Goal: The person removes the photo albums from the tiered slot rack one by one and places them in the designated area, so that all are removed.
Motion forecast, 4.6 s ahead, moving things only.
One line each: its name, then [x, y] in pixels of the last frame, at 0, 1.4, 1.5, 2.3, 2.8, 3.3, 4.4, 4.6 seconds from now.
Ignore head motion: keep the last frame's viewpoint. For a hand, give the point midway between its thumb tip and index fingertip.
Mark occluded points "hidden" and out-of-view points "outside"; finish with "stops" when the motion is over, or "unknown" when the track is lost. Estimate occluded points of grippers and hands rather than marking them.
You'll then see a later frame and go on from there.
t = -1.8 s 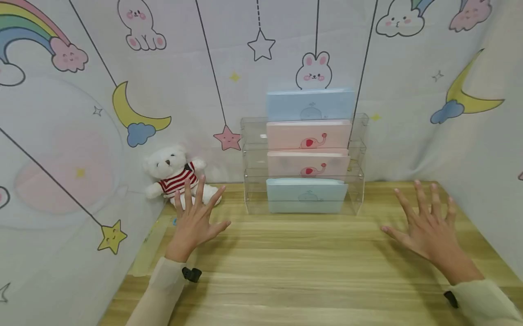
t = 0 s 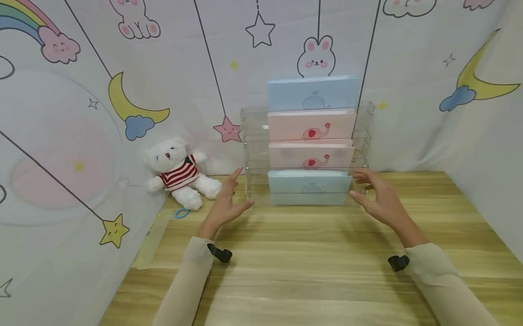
blue whale photo album: [310, 187] [310, 187] [310, 187] [309, 187] [307, 185] [306, 183] [306, 173] [307, 173]
right hand: [346, 181] [328, 178] [327, 177] [324, 175] [322, 173] [321, 171] [321, 160] [322, 159]

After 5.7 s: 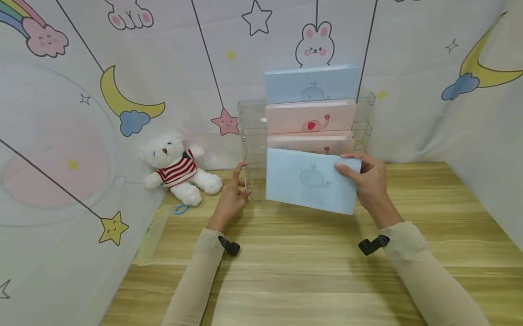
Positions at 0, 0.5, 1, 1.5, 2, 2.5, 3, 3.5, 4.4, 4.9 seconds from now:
blue whale photo album: [311, 181] [308, 198] [303, 215] [301, 222] [297, 221] stops
right hand: [331, 161] [326, 175] [319, 189] [316, 195] [311, 196] [309, 194] [308, 197] [309, 197] [321, 191] [332, 178]

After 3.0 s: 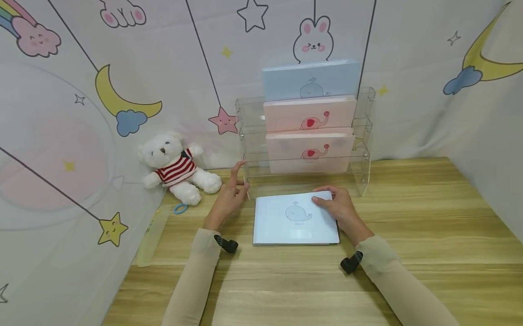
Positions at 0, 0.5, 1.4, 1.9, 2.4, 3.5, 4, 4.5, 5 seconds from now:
right hand: [308, 195] [309, 195] [321, 189] [332, 176] [342, 160] [340, 141] [337, 140] [331, 140] [327, 139]

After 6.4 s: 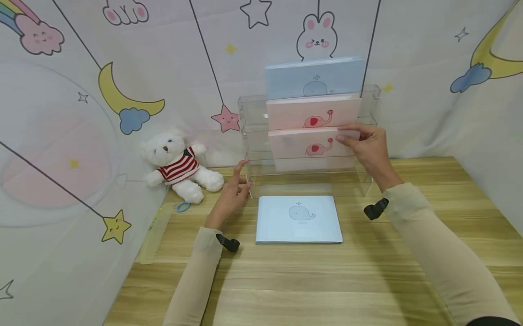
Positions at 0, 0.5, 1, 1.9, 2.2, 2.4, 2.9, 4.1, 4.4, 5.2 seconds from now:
pink elephant photo album: [314, 149] [318, 141] [322, 136] [343, 144] [351, 156] [357, 163] [373, 179] [390, 209] [386, 208] [383, 211]
right hand: [332, 133] [336, 124] [345, 117] [371, 120] [378, 129] [383, 133] [395, 145] [399, 172] [395, 175] [391, 181]

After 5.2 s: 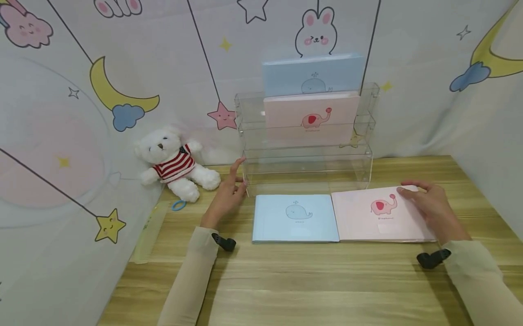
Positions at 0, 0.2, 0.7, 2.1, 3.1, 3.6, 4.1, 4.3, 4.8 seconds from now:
right hand: [390, 184] [391, 184] [393, 180] [388, 139] [363, 120] [357, 114] [351, 108] [350, 105] [346, 103]

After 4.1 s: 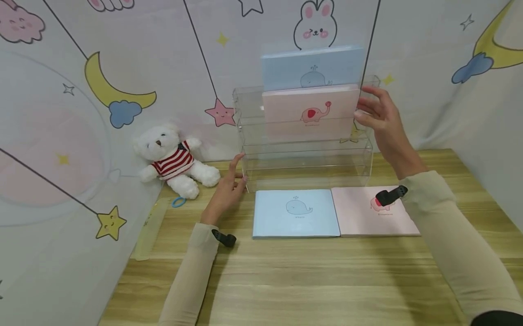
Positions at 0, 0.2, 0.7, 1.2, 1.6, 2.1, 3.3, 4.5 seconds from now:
right hand: [351, 102] [350, 100] [346, 97] [337, 97] [331, 98] [332, 97] [330, 98] [331, 88]

